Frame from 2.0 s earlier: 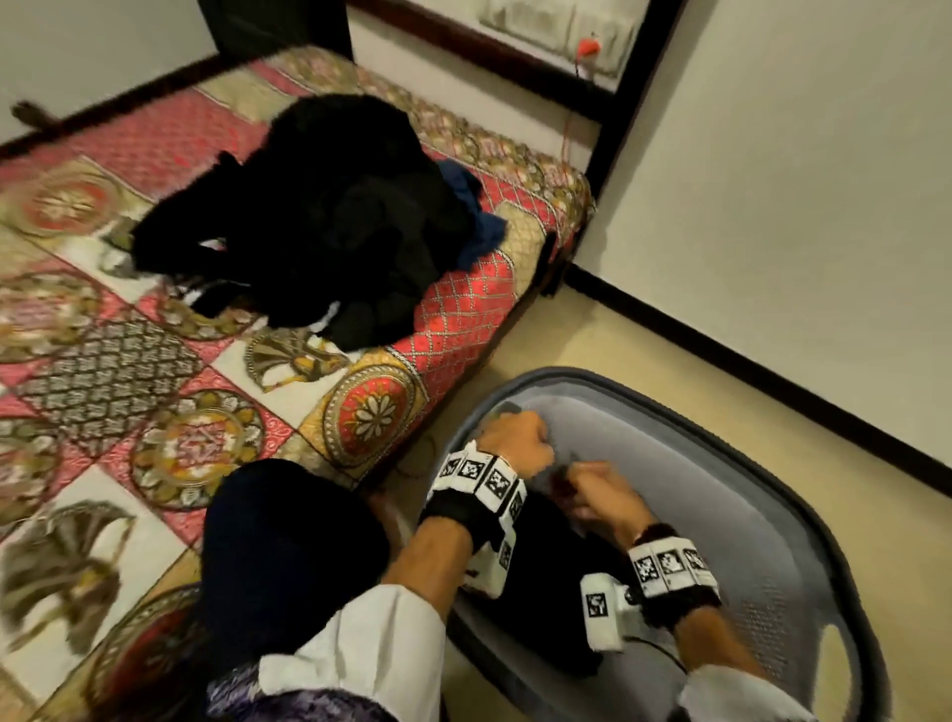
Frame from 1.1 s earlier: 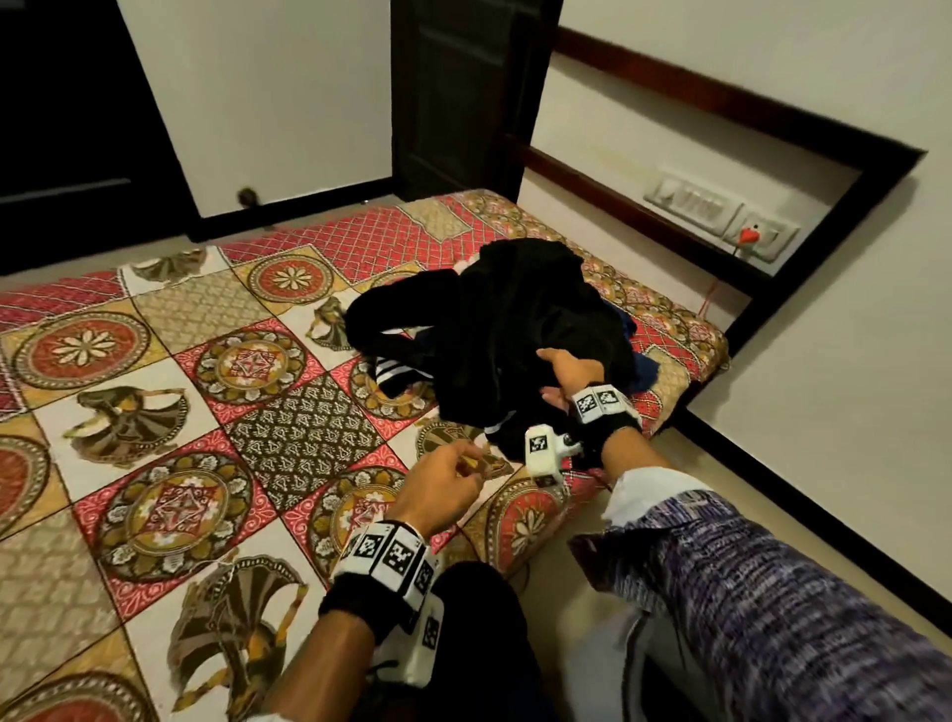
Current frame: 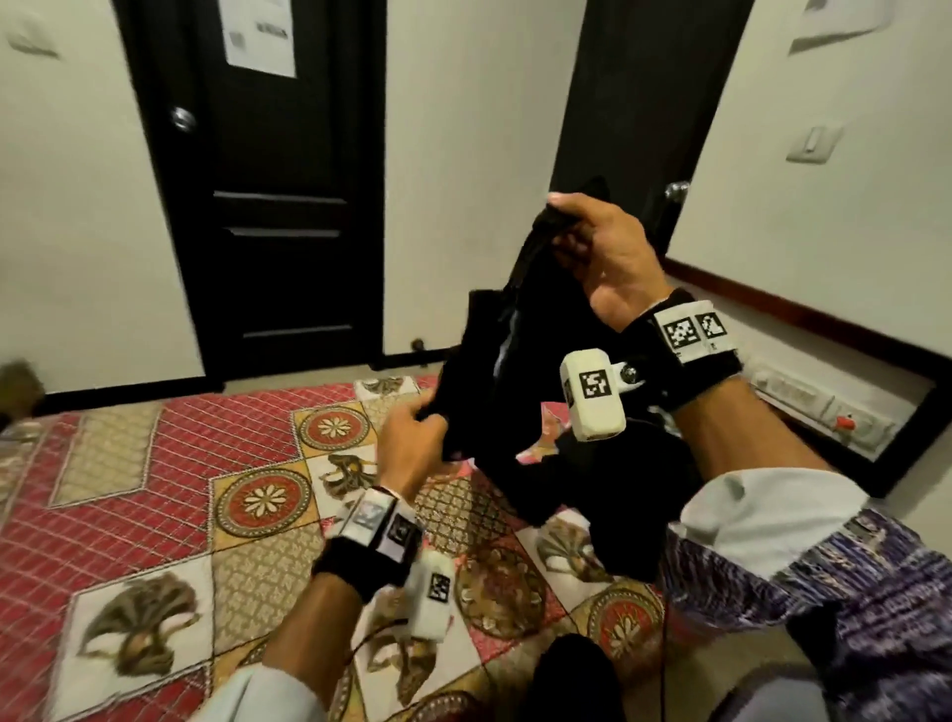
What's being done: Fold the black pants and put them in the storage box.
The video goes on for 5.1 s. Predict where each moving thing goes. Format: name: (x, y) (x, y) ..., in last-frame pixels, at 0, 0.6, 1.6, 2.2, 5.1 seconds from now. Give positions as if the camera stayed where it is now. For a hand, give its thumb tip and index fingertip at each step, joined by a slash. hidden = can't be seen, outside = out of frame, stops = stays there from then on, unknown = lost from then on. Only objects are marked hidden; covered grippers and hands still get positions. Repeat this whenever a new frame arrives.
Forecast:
black pants: (513, 372) (2, 365) (211, 552) (307, 547) (296, 582)
left hand: (445, 424)/(460, 416) outside (306, 560)/(309, 550) (505, 544)/(503, 535) outside
right hand: (548, 199)/(557, 204) (90, 74)/(79, 77) (346, 410)/(347, 400) (478, 446)/(485, 452) (353, 661)/(347, 622)

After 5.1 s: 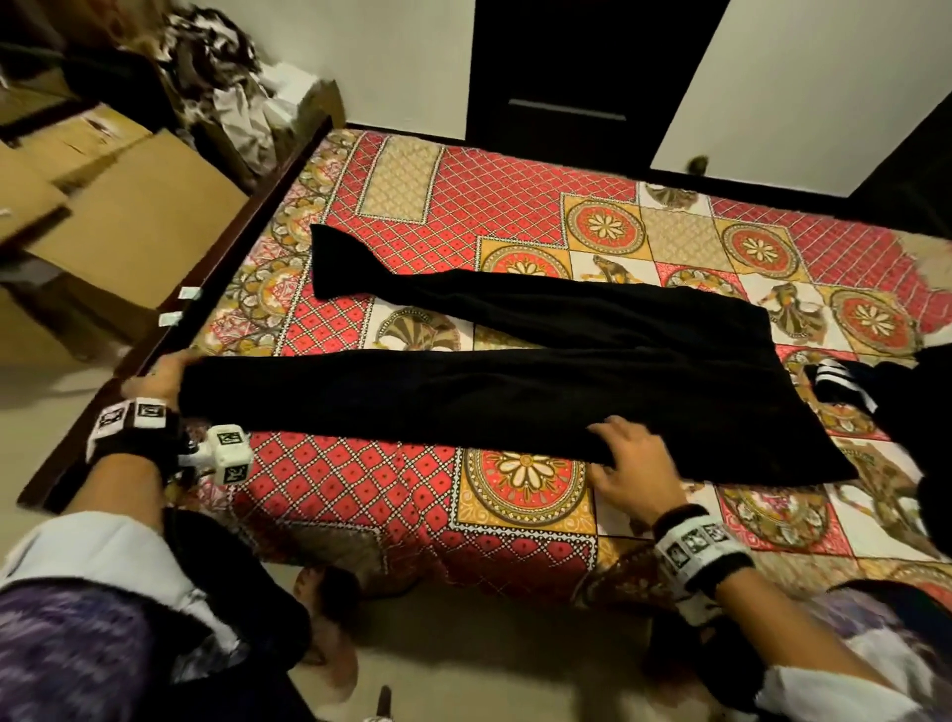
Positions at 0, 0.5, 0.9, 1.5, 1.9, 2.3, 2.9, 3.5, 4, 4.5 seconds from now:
black pants: (558, 372) (528, 382) (538, 384) (537, 388) (537, 390) (531, 387) (549, 370) (585, 366) (609, 372) (613, 372)
left hand: (190, 350)/(182, 364) (187, 379)/(167, 385) (285, 363)/(264, 336) (195, 400)/(160, 405) (183, 398)/(137, 391) (458, 380)/(452, 354) (525, 378)/(515, 361) (575, 378)/(574, 354) (633, 367)/(633, 350) (594, 298)/(579, 286)
right hand: (595, 471)/(595, 433) (563, 467)/(565, 454) (515, 485)/(509, 439) (526, 482)/(524, 452) (547, 474)/(538, 460) (509, 492)/(504, 454) (512, 490)/(515, 444) (592, 466)/(588, 432) (647, 494)/(644, 451) (675, 411)/(677, 399)

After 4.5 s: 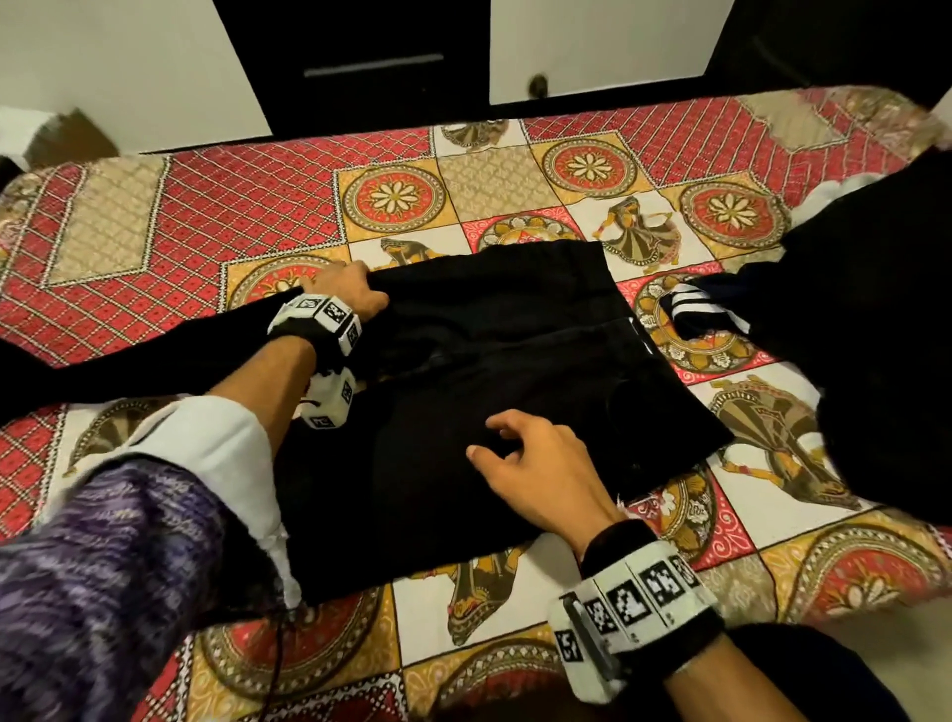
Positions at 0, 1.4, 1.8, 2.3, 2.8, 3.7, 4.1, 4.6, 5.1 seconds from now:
black pants: (416, 395) (360, 484) (308, 514) (302, 492) (310, 494) (261, 527) (251, 533) (311, 500) (291, 509)
left hand: (381, 300)/(364, 288) (322, 569)/(343, 520) (306, 625)/(337, 560) (297, 491)/(297, 483) (200, 345)/(190, 353) outside outside outside outside
right hand: (467, 447)/(486, 416) (671, 471)/(673, 476) (577, 424)/(577, 405) (330, 545)/(319, 523) (329, 530)/(335, 521) (339, 567)/(342, 556) (346, 570)/(349, 560) stops

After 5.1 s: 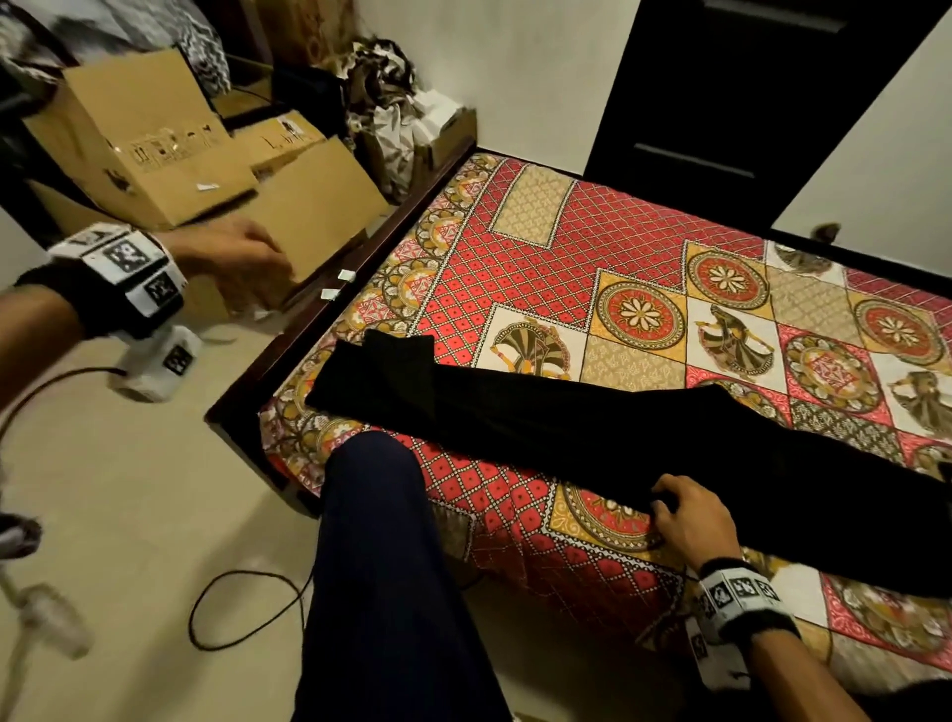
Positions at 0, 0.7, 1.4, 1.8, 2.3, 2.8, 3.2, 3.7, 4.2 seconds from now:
black pants: (632, 444) (636, 444) (637, 439) (620, 441) (613, 437) (616, 440) (612, 440) (610, 440) (599, 438)
left hand: (289, 267)/(286, 272) (449, 363)/(422, 367) (384, 322)/(385, 325) (311, 380)/(317, 373) (338, 341)/(330, 338) (335, 378)/(323, 377) (366, 351)/(358, 328) (532, 382)/(528, 377) (523, 381)/(523, 363)
right hand: (656, 505)/(654, 496) (652, 511)/(651, 494) (653, 507)/(654, 494) (641, 502)/(644, 487) (608, 489)/(605, 477) (602, 498)/(604, 482) (573, 520)/(590, 473) (503, 496)/(521, 454) (498, 505)/(515, 460)

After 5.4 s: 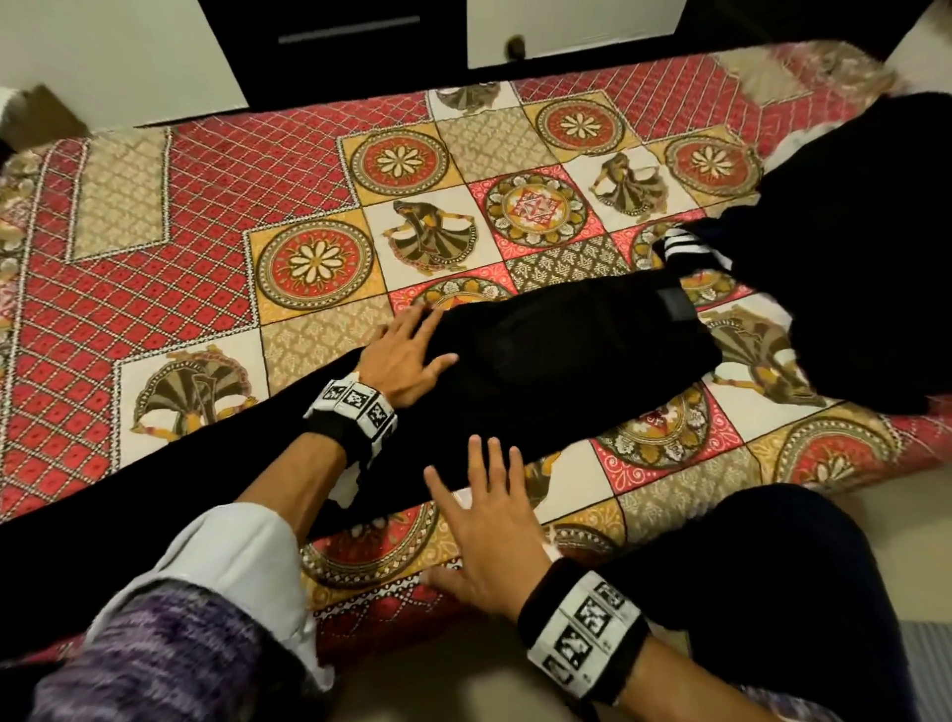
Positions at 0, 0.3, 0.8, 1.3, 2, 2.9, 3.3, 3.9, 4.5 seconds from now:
black pants: (394, 417) (411, 420) (425, 417) (413, 413) (375, 434) (353, 443) (296, 494) (476, 394) (529, 372)
left hand: (456, 351)/(441, 311) (472, 345)/(474, 304) (511, 360)/(500, 316) (466, 337)/(423, 298) unknown
right hand: (423, 563)/(431, 460) (481, 428)/(497, 377) (593, 337)/(610, 306) (595, 328)/(622, 293) (444, 410)/(458, 349) (218, 588)/(225, 503) (294, 495)/(325, 418) (557, 358)/(559, 356) (694, 291)/(694, 276)

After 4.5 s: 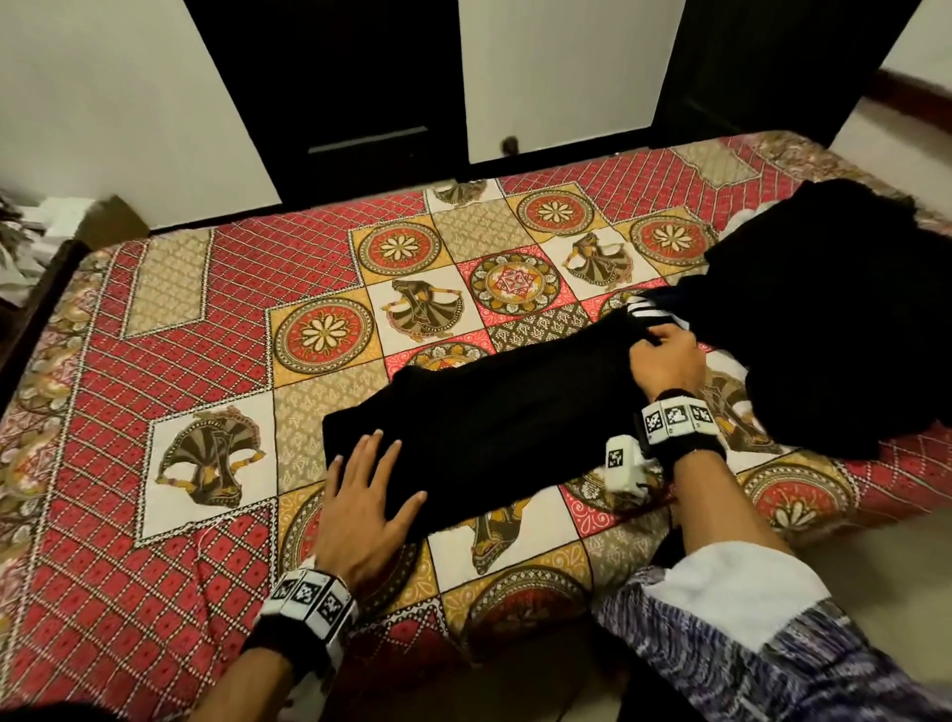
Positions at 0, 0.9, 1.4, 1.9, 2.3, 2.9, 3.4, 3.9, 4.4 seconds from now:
black pants: (498, 424) (491, 436) (478, 434) (418, 441) (631, 537) hidden hidden outside outside
left hand: (419, 492)/(396, 441) (364, 471)/(354, 474) (347, 424)/(340, 446) (167, 408)/(190, 403) (204, 380)/(232, 377) outside outside outside outside/(912, 710)
right hand: (643, 350)/(644, 337) (611, 374)/(628, 381) (610, 381)/(612, 381) (658, 383)/(623, 386) outside unknown

